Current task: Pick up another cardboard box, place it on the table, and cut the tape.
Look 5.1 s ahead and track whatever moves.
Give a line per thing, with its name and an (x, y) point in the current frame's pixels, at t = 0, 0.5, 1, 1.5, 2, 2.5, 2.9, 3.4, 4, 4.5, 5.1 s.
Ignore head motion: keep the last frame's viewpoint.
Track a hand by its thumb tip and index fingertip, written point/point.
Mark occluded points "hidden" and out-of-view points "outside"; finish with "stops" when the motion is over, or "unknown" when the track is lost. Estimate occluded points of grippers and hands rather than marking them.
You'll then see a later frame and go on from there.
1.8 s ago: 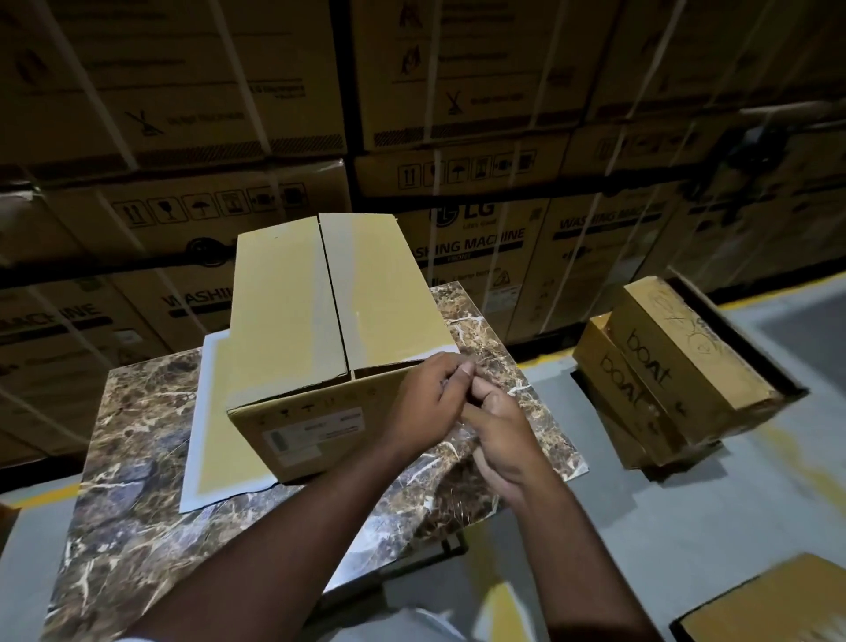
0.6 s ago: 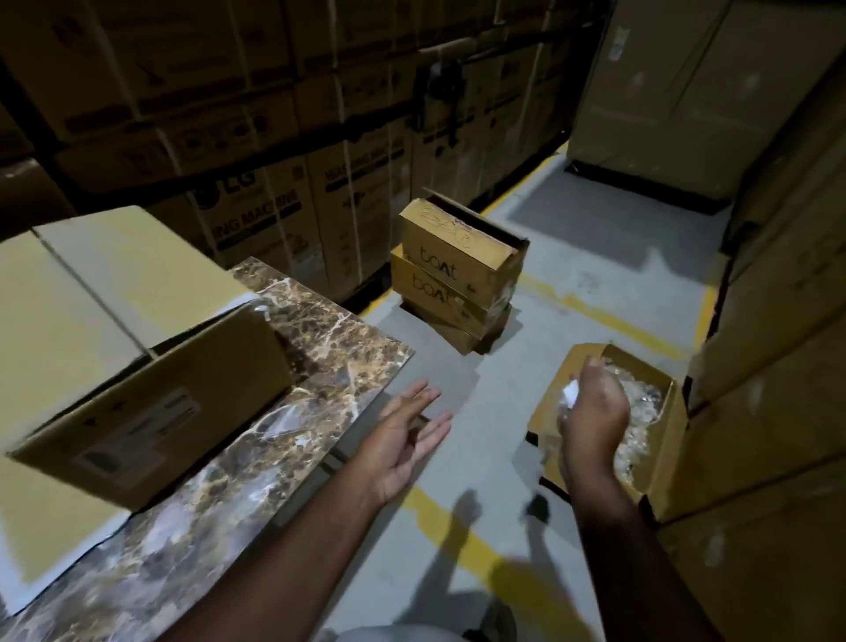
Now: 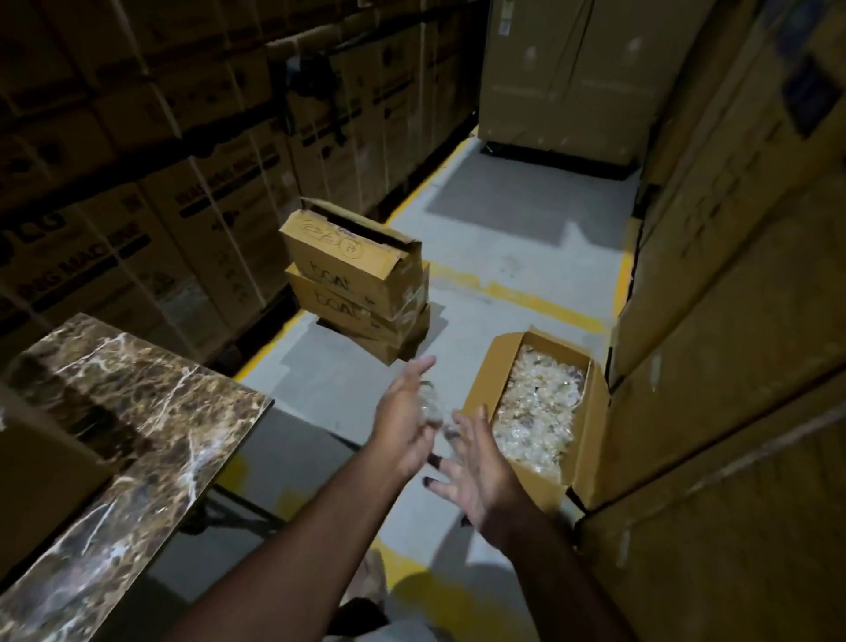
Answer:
plain cardboard box with white labels: (40, 477) (40, 477) (40, 477) (40, 477) (40, 477) (40, 477) (40, 477) (40, 477) (40, 477) (40, 477) outside
crumpled strip of clear tape: (436, 413) (533, 348) (555, 329) (573, 333) (575, 343) (578, 343) (576, 346) (578, 349) hidden hidden hidden
left hand: (424, 370)/(440, 363) (525, 353)/(535, 345) (552, 319)/(555, 326) (572, 334)/(573, 335) (566, 341)/(570, 335) (568, 348)/(568, 342) (568, 347)/(568, 348) (571, 351)/(573, 351) (541, 314)/(547, 310) (266, 341)/(275, 335) outside
right hand: (472, 408)/(446, 409) (539, 334)/(522, 353) (551, 337)/(564, 313) (576, 334)/(577, 330) (584, 344)/(581, 341) (576, 353)/(587, 349) (583, 346)/(583, 344) (583, 352)/(585, 348) (565, 309)/(566, 305) (290, 310)/(292, 307) outside

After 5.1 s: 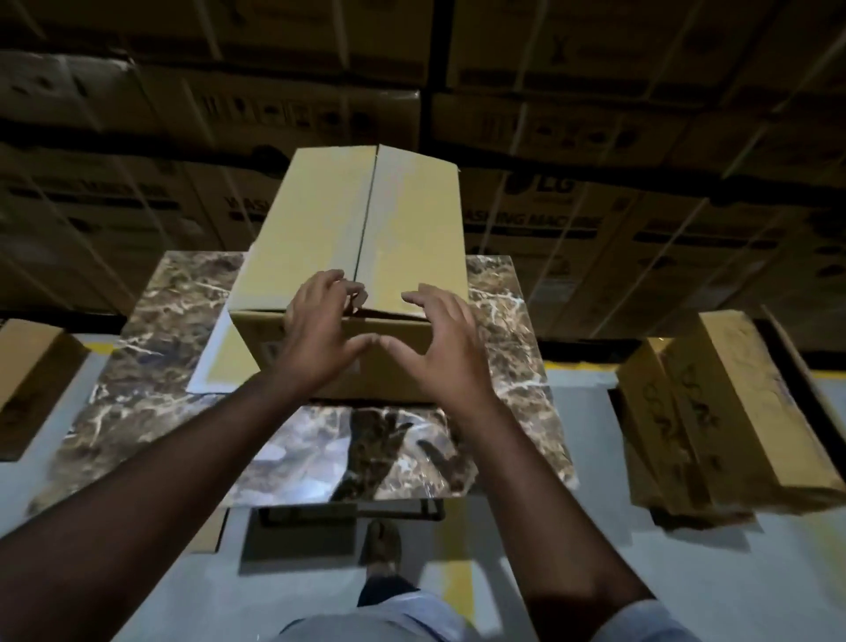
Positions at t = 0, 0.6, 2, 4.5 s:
plain cardboard box with white labels: (360, 271) (394, 235) (230, 174) (267, 220)
left hand: (373, 337)/(359, 291) (362, 274)/(375, 242) (254, 216)/(255, 221) (331, 272)/(332, 215)
right hand: (383, 334)/(406, 296) (488, 245)/(469, 277) outside (415, 308)/(428, 297)

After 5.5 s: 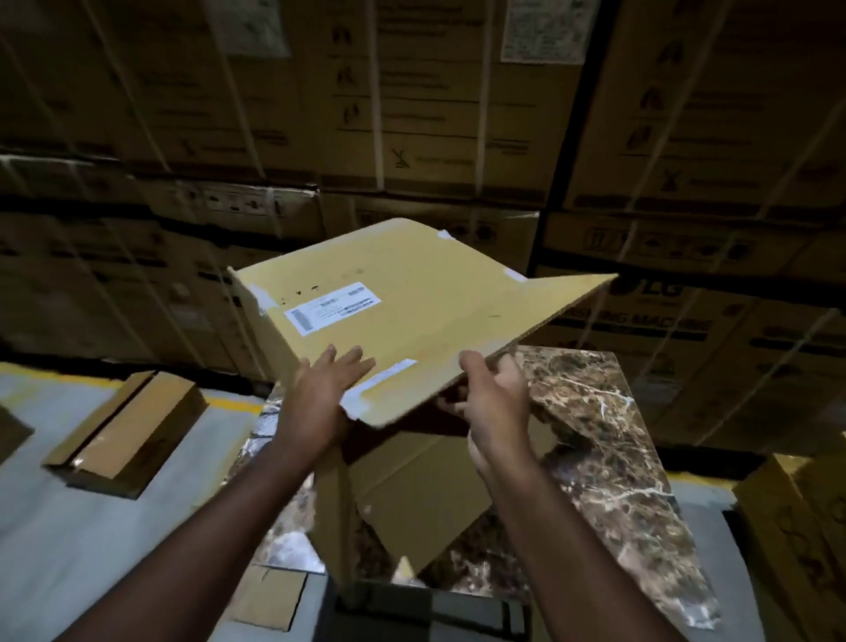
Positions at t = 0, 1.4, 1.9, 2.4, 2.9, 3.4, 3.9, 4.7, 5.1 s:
plain cardboard box with white labels: (403, 357) hidden (410, 376) (368, 365) (362, 375) (352, 380) (393, 367) (453, 450) (440, 462)

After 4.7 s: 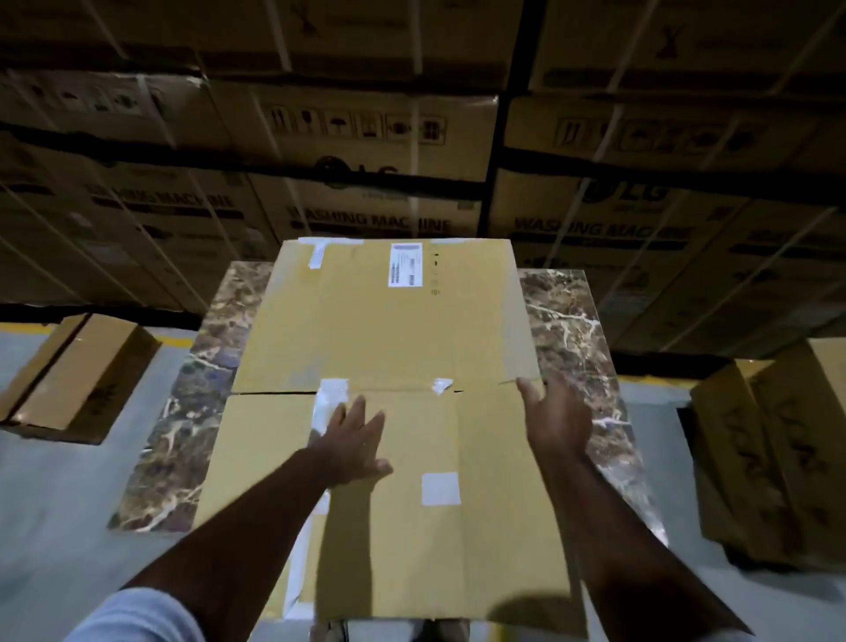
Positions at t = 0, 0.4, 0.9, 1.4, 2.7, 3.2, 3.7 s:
plain cardboard box with white labels: (394, 404) (384, 413) (364, 427) (280, 454) outside (63, 415) (159, 435)
left hand: (394, 461)/(377, 408) (370, 491)/(366, 430) (300, 569)/(302, 496) (123, 532)/(62, 567) outside outside (77, 489)/(84, 493)
right hand: (525, 381)/(544, 379) (491, 464)/(522, 435) (514, 576)/(545, 616) (372, 604)/(384, 596) outside (119, 474)/(122, 480) (190, 509)/(203, 500)

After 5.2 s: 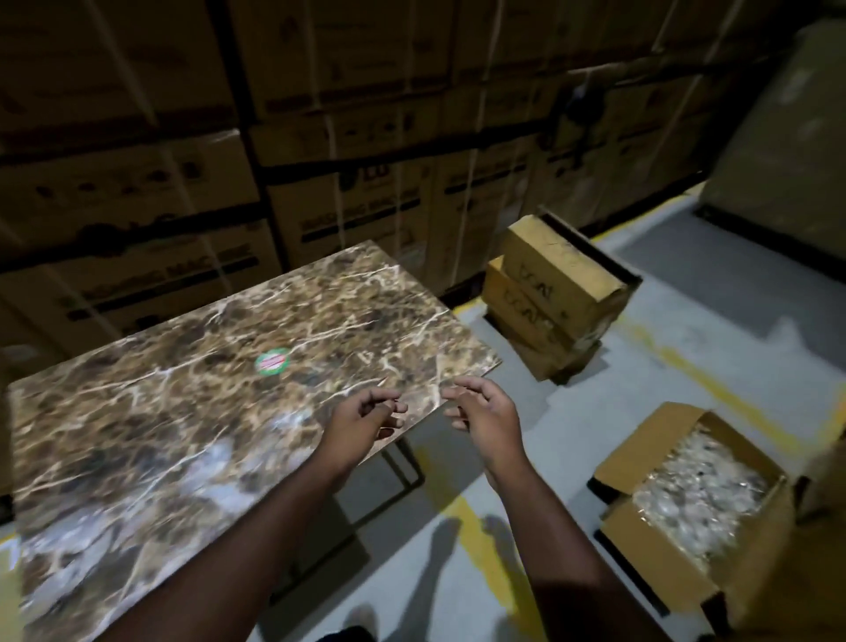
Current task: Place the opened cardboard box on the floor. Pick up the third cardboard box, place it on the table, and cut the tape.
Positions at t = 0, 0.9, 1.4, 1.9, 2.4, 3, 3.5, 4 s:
boAt cardboard box with marker scribbles: (566, 275) (566, 275) (567, 272) (553, 254) (507, 193) (294, 251) (268, 306) (256, 305)
left hand: (387, 408)/(398, 402) (567, 249)/(569, 248) (576, 252)/(577, 251) (541, 237)/(544, 262) (467, 241)/(488, 254) (273, 289)/(287, 315) (254, 266)/(225, 298) (305, 336)/(284, 311)
right hand: (456, 393)/(452, 386) (596, 251)/(592, 250) (579, 257)/(588, 262) (590, 213)/(592, 213) (565, 156)/(556, 159) (400, 186)/(380, 224) (334, 270)/(322, 298) (332, 320)/(330, 311)

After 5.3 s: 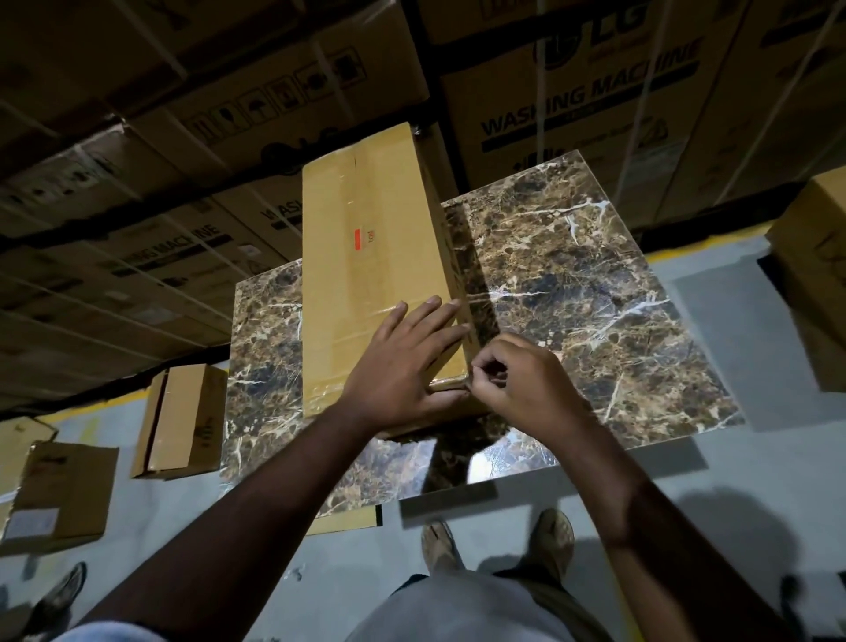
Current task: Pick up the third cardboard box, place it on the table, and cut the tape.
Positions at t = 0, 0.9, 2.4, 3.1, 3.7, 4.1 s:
left hand: (470, 388)/(465, 321) (464, 390)/(463, 320) (456, 387)/(455, 345) (433, 374)/(435, 350) (379, 330)/(385, 347) (362, 379)/(330, 375)
right hand: (479, 372)/(479, 372) (478, 375)/(479, 380) (455, 377)/(459, 384) (452, 365)/(453, 365) (423, 364)/(413, 362) (403, 375)/(407, 350)

